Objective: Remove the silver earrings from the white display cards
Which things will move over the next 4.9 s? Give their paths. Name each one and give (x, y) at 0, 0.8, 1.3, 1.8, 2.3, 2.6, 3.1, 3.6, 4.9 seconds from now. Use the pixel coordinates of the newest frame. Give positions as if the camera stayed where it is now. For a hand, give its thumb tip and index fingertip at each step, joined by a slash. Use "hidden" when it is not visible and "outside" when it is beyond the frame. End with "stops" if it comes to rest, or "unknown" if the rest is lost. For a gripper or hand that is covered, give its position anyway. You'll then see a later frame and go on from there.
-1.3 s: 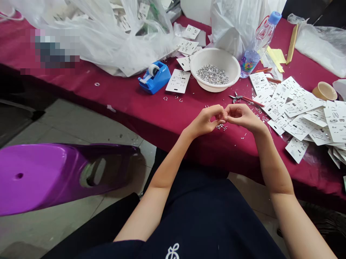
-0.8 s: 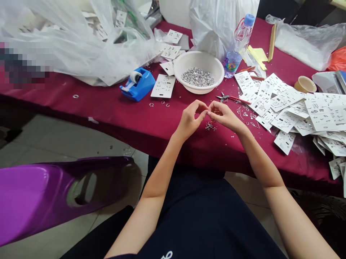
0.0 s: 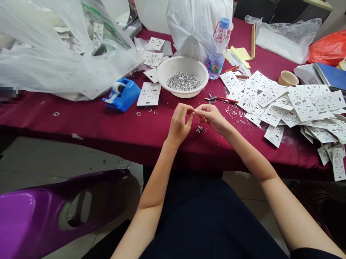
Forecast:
white earring display card: (249, 96) (246, 100) (227, 69) (209, 97) (206, 100) (206, 102) (200, 106) (191, 109) (187, 123)
left hand: (193, 113)/(193, 113) (191, 112)/(194, 112) (184, 105)/(185, 106) (193, 110)/(192, 111) (191, 111)/(192, 112) (191, 112)/(192, 113) (195, 119)/(186, 109) (192, 119)/(185, 115) unknown
right hand: (191, 111)/(197, 115) (248, 105)/(253, 101) (224, 90)/(228, 80) (197, 115)/(201, 108) (194, 123)/(198, 114) (195, 126)/(196, 121) (202, 127)/(198, 129) (199, 133)/(198, 124) (198, 128)/(195, 129)

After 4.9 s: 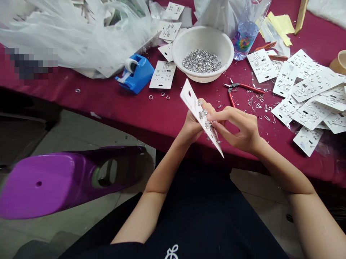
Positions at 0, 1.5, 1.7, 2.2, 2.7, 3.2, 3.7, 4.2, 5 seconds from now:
white earring display card: (202, 117) (209, 112) (207, 113) (227, 115) (227, 111) (202, 115) (204, 114) (209, 113) (172, 92)
right hand: (214, 123)/(210, 124) (212, 120)/(216, 120) (213, 121)/(214, 120) (212, 126)/(219, 120) (213, 121)/(223, 120) (214, 122)/(212, 122) (211, 121)/(215, 124) (212, 119)/(219, 121) (238, 98)/(246, 86)

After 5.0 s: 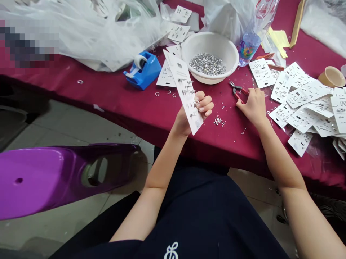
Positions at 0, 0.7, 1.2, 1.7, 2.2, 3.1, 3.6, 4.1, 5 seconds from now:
white earring display card: (184, 91) (209, 126) (214, 135) (216, 139) (216, 140) (219, 141) (221, 143) (218, 144) (224, 96)
red-handled pliers: (238, 90) (216, 111) (221, 124) (223, 126) (229, 125) (229, 128) (229, 129) (247, 104) (245, 99)
left hand: (203, 86)/(192, 104) (192, 104)/(187, 111) (192, 123)/(186, 125) (198, 131)/(191, 129) (205, 126)/(206, 131) (207, 128)/(208, 134) (207, 132)/(202, 134) (206, 126)/(197, 131) (216, 101)/(208, 106)
right hand: (240, 101)/(247, 90) (224, 121)/(210, 119) (226, 126)/(215, 119) (231, 124)/(219, 120) (234, 122)/(224, 120) (237, 127)/(226, 125) (231, 124)/(227, 128) (237, 106)/(239, 107) (248, 90)/(236, 99)

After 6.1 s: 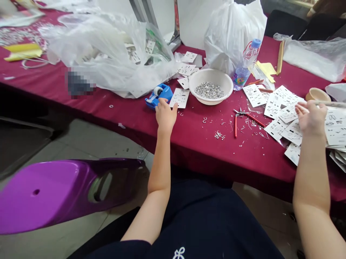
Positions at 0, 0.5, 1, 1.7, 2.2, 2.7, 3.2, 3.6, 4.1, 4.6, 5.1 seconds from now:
white earring display card: (323, 104) (316, 100) stops
white earring display card: (180, 99) (180, 93) (248, 101) (251, 102) (238, 109) (235, 110) (234, 109) (231, 111) (229, 111) (205, 101) (198, 103)
left hand: (175, 105)/(169, 101) (172, 84)/(167, 83) (229, 95)/(228, 97) (220, 132)/(220, 133) (224, 123)/(220, 124) (228, 122)/(221, 122) (227, 123)/(221, 124) (226, 122)/(217, 122) (224, 119)/(218, 121) (210, 114)/(205, 113) (211, 120)/(203, 117)
right hand: (305, 104)/(317, 97) (250, 99)/(256, 91) (240, 112)/(239, 104) (242, 110)/(241, 104) (232, 118)/(230, 113) (228, 120)/(226, 115) (227, 122)/(226, 115) (226, 123)/(222, 117) (227, 123)/(222, 116) (235, 123)/(231, 121) (234, 121)/(231, 121)

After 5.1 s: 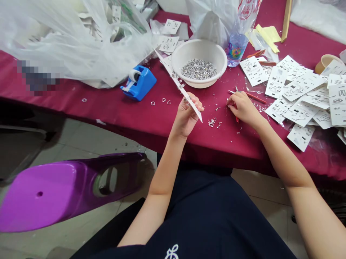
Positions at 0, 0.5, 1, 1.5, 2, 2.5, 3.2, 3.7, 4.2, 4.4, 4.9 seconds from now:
white earring display card: (179, 85) (175, 86) (200, 96) (207, 105) (204, 109) (204, 109) (197, 108) (182, 98) (179, 99) (179, 98) (177, 102)
left hand: (199, 106)/(192, 104) (198, 105)/(190, 106) (214, 111)/(206, 114) (220, 116)/(211, 117) (221, 118)/(209, 120) (219, 117)/(208, 120) (215, 115)/(207, 119) (203, 97)/(203, 115) (198, 94)/(202, 114) (198, 94)/(201, 115) (196, 92)/(200, 115)
right hand: (231, 105)/(228, 105) (231, 104)/(229, 106) (218, 115)/(220, 113) (217, 116)/(218, 116) (213, 118)/(216, 118) (213, 118)/(216, 118) (214, 120)/(214, 117) (220, 113)/(217, 111) (219, 111)/(217, 111) stops

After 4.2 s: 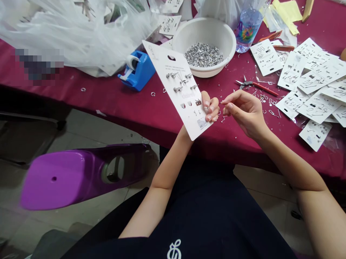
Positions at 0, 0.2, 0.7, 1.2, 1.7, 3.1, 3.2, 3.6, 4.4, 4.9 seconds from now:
white earring display card: (179, 89) (179, 88) (177, 93) (182, 88) (194, 104) (208, 109) (203, 105) (167, 87) (157, 86) (159, 89)
left hand: (201, 83)/(204, 107) (201, 83)/(204, 108) (199, 81)/(202, 107) (209, 90)/(203, 107) (218, 114)/(211, 115) unknown
right hand: (225, 104)/(222, 104) (225, 104)/(223, 104) (225, 103)/(222, 104) (226, 102)/(225, 103) (224, 115)/(217, 117) (226, 120)/(222, 124) (224, 117)/(222, 118) (230, 115)/(227, 117) (228, 113)/(224, 115) (227, 116)/(227, 116)

